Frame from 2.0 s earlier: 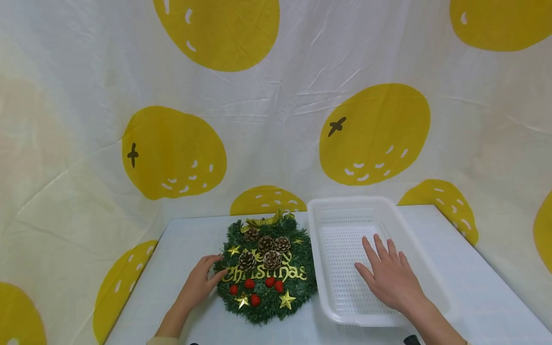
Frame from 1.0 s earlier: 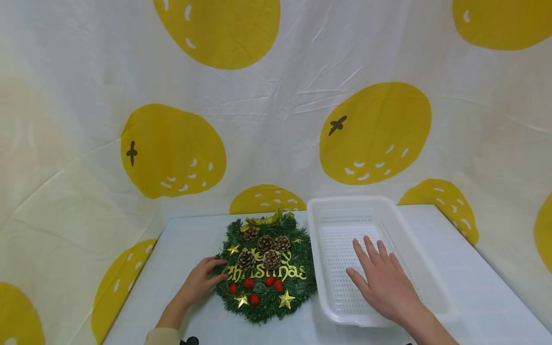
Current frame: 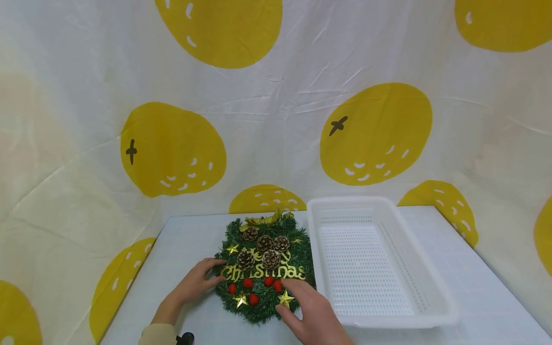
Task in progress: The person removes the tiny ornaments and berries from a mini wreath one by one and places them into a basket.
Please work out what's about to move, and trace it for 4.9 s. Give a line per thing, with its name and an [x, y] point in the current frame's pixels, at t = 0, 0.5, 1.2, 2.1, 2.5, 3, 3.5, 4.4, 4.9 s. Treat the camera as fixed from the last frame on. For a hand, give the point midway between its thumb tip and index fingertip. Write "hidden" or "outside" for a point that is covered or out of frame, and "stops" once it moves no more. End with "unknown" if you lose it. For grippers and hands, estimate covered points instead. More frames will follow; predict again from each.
small red berry: [278, 286] [278, 286] [278, 284] [271, 287] [295, 232] [319, 210] [326, 230] [328, 239] [328, 237]
right hand: [276, 297] [272, 288] [274, 289] [265, 291] [290, 240] [317, 217] [325, 234] [328, 235] [321, 240]

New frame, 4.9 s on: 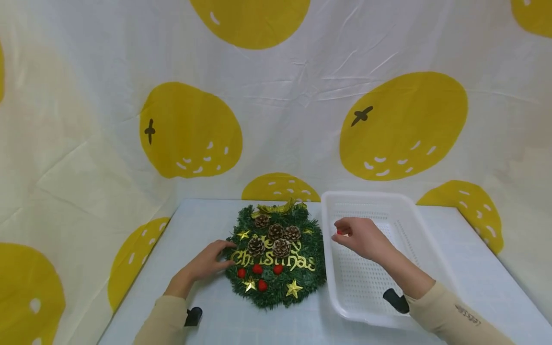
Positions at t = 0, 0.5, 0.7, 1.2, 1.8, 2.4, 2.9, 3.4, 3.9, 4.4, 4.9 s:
small red berry: [262, 286] [262, 286] [262, 286] [262, 286] [262, 286] [262, 286] [261, 286] [261, 286] [263, 270] [270, 245] [305, 199]
right hand: [334, 235] [311, 252] [296, 262] [267, 288] [257, 287] [257, 289] [257, 294] [257, 292] [257, 274] [265, 249] [301, 201]

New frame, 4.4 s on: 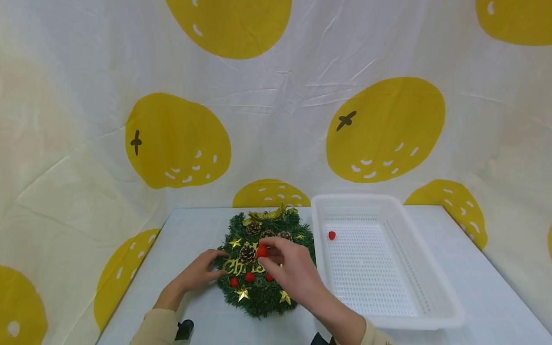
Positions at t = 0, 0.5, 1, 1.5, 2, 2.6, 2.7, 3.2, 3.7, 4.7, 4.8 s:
small red berry: [261, 251] [294, 203] [334, 200] [343, 218] [341, 228] stops
right hand: [256, 255] [291, 205] [334, 200] [343, 219] [341, 231] [340, 230] [340, 231] [340, 229] [336, 217] [279, 275] [270, 287]

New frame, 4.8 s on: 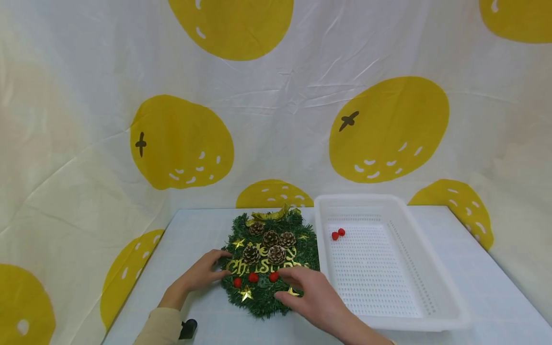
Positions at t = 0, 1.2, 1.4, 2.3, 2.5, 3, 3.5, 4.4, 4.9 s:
small red berry: [273, 277] [273, 277] [273, 276] [272, 276] [272, 276] [270, 275] [265, 268] [292, 212] [324, 201]
right hand: [273, 287] [269, 279] [269, 279] [270, 283] [270, 284] [268, 280] [261, 269] [291, 214] [325, 201]

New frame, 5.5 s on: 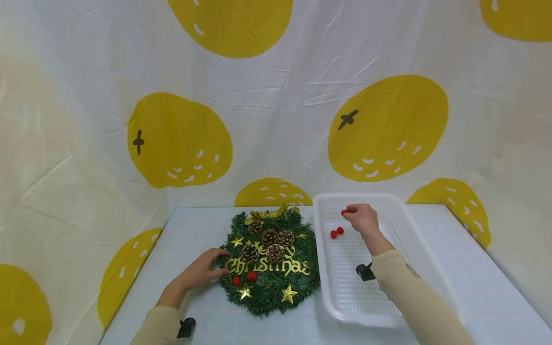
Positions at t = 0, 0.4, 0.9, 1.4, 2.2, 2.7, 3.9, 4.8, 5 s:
small red berry: [344, 212] [347, 221] [346, 226] [347, 232] stops
right hand: [347, 213] [350, 224] [350, 228] [351, 227] [340, 212] [308, 224] [251, 277] [246, 277] [246, 277]

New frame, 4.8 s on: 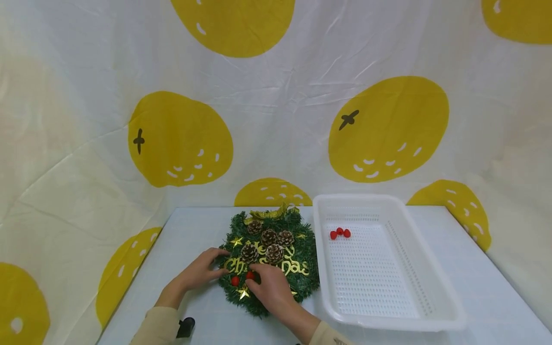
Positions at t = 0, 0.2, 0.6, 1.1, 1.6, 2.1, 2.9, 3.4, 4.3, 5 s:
small red berry: [250, 275] [250, 275] [250, 276] [248, 277] [248, 276] [251, 259] [269, 214] [290, 199] [333, 198] [349, 209]
right hand: [245, 278] [245, 278] [245, 284] [245, 285] [243, 281] [244, 261] [265, 216] [287, 199] [333, 199] [350, 210]

